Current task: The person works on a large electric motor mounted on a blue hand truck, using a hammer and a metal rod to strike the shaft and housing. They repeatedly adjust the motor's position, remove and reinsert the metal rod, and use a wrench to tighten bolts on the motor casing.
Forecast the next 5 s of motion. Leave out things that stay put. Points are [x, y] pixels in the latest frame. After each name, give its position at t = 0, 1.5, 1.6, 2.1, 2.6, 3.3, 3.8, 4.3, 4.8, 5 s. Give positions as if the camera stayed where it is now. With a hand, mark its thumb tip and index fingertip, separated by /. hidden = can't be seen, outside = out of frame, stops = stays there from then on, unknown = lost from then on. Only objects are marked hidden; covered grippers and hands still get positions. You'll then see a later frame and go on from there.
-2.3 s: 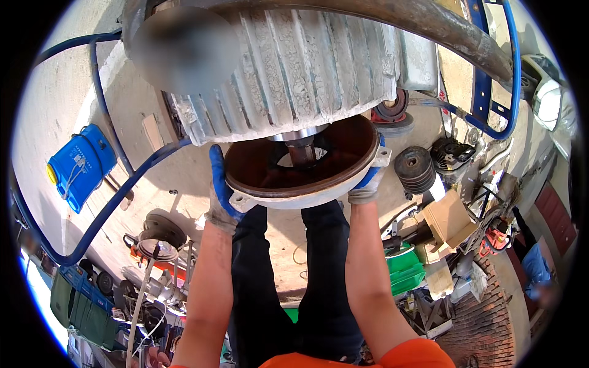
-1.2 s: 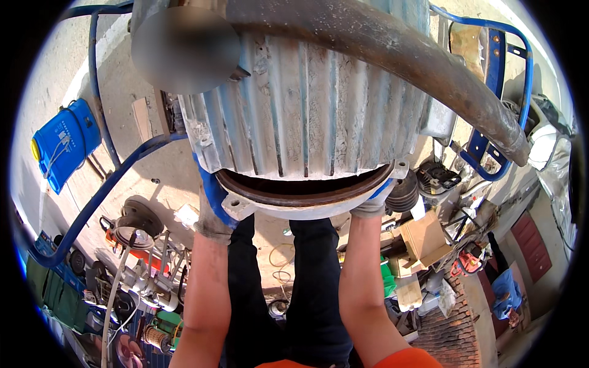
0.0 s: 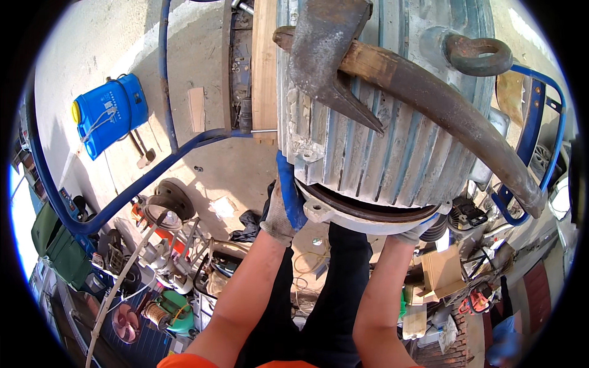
round gray motor end cover: [368, 219] [364, 214] [369, 210] [369, 210] [369, 210] [369, 210] [359, 215] [357, 216] [356, 204] [356, 200]
dark threaded metal rod: hidden hidden hidden [290, 212] [318, 194] [320, 181] hidden hidden hidden hidden
left hand: [311, 179]/[297, 145] [226, 131]/[223, 130] [224, 131]/[224, 130] [287, 225]/[299, 218] [311, 212]/[317, 208] [303, 192]/[311, 180] [293, 146]/[319, 146] [305, 153]/[320, 149] [314, 164]/[325, 153] [318, 169]/[327, 155]
right hand: [446, 199]/[433, 172] [417, 238]/[408, 216] [411, 240]/[402, 219] [293, 246]/[314, 225] [311, 226]/[327, 218] [315, 202]/[327, 189] [318, 217]/[324, 205] [323, 213]/[333, 200] [312, 211]/[325, 197] [326, 206]/[330, 199]

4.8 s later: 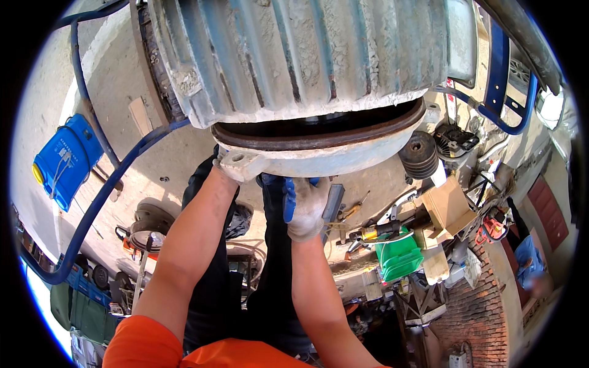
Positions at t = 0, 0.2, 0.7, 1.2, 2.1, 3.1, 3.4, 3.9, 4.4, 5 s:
round gray motor end cover: [322, 155] [321, 150] [315, 137] [333, 106] stops
wooden-handled sledgehammer: hidden hidden hidden [347, 237] [347, 237] [338, 230] [343, 242] [349, 268] [359, 259] [299, 238]
left hand: [258, 124]/[269, 110] [264, 129]/[271, 110] [247, 126]/[255, 109] [218, 183]/[220, 165] [329, 59]/[401, 48] unknown
right hand: [270, 178]/[280, 157] [283, 167]/[285, 156] [267, 184]/[269, 162] [305, 209]/[294, 201] [285, 222]/[278, 197] [332, 213]/[327, 214] [334, 234]/[333, 230] [326, 259]/[322, 261] [335, 247]/[336, 246] [260, 211]/[249, 202]

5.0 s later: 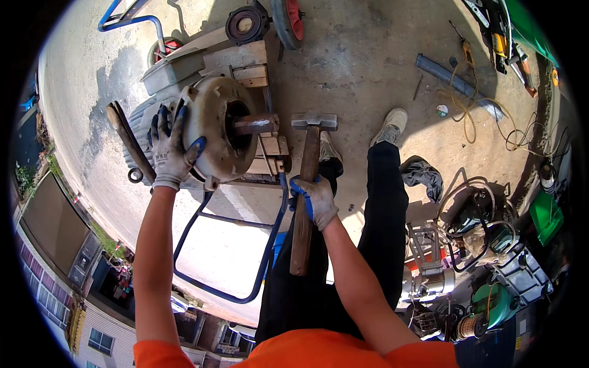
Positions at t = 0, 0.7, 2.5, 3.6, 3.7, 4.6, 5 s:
wooden-handled sledgehammer: [309, 170] [273, 165] [260, 173] [351, 71] stops
left hand: [201, 139]/[181, 107] [186, 136]/[186, 113] [190, 134]/[189, 111] [187, 213]/[186, 195] [225, 217]/[230, 206] [245, 188]/[249, 179] [252, 185]/[250, 178]
right hand: [295, 179]/[296, 180] [260, 167]/[263, 168] [250, 202]/[253, 199] [283, 156]/[279, 144] [276, 156]/[273, 145] [270, 149]/[268, 134] [282, 138]/[280, 129]

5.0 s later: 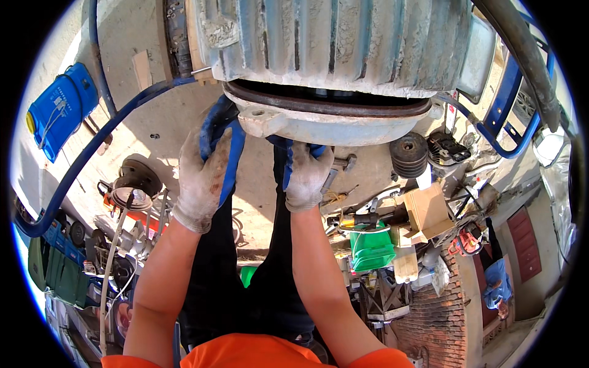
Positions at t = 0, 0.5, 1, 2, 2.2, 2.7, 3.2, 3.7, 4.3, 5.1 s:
left hand: [227, 129]/[226, 102] [219, 129]/[227, 104] [223, 122]/[229, 103] [228, 119]/[228, 100] [221, 123]/[227, 104] [226, 120]/[227, 99] [226, 124]/[226, 102] [190, 102]/[194, 94] [181, 79]/[181, 60] [180, 76]/[180, 62]
right hand: [293, 138]/[298, 121] [285, 134]/[291, 122] [309, 132]/[291, 123] [311, 126]/[292, 125] [317, 144]/[297, 127] [309, 132]/[285, 119] [285, 139]/[284, 124] [305, 148]/[284, 145] [282, 164]/[263, 163] [277, 165]/[259, 163]

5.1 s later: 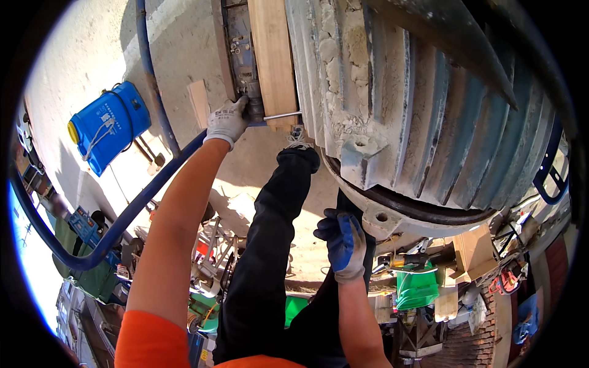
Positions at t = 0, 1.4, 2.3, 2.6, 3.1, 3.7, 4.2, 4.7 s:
dark threaded metal rod: hidden [244, 201] [321, 291] [260, 263] [260, 216] [257, 224] [258, 233] [254, 237]
black cloth rag: hidden hidden [273, 216] [273, 216] [276, 214] [279, 233] [278, 237] [275, 228]
left hand: [245, 114]/[245, 99] [241, 210]/[253, 197] [332, 252]/[334, 237] [295, 230]/[292, 226] [271, 189]/[270, 185] [261, 218]/[264, 217] [268, 229]/[264, 223] [261, 223]/[260, 218]
right hand: [350, 218]/[332, 214] [261, 230]/[266, 206] [316, 298]/[313, 292] [255, 267]/[253, 262] [254, 220]/[252, 217] [256, 227]/[255, 223] [255, 233]/[258, 235] [250, 239]/[249, 241]

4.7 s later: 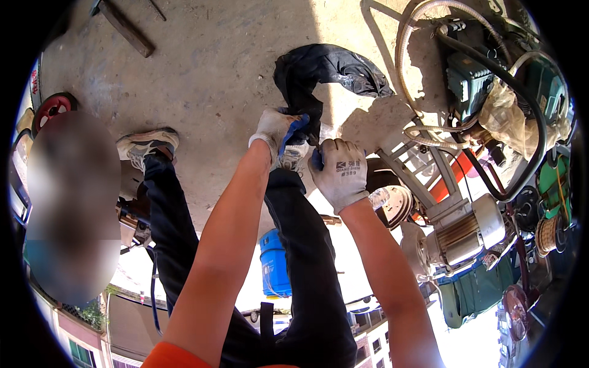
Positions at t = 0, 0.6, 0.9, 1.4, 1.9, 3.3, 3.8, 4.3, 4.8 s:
dark threaded metal rod: [315, 143] [317, 141] [331, 145] [140, 165] [60, 212] [51, 198] [58, 210] [58, 216] [61, 211]
left hand: [305, 116]/[302, 117] [302, 122]/[307, 121] [311, 98]/[317, 104] [150, 215]/[138, 182] [56, 267]/[52, 262] [57, 267]/[55, 263] [60, 271]/[60, 267] stops
right hand: [316, 155]/[328, 153] [324, 148]/[319, 154] [347, 157]/[349, 146] [156, 190]/[156, 169] [59, 214]/[63, 206] [49, 203]/[52, 196] [56, 215]/[58, 211] [53, 216]/[57, 215] [53, 204]/[58, 206]

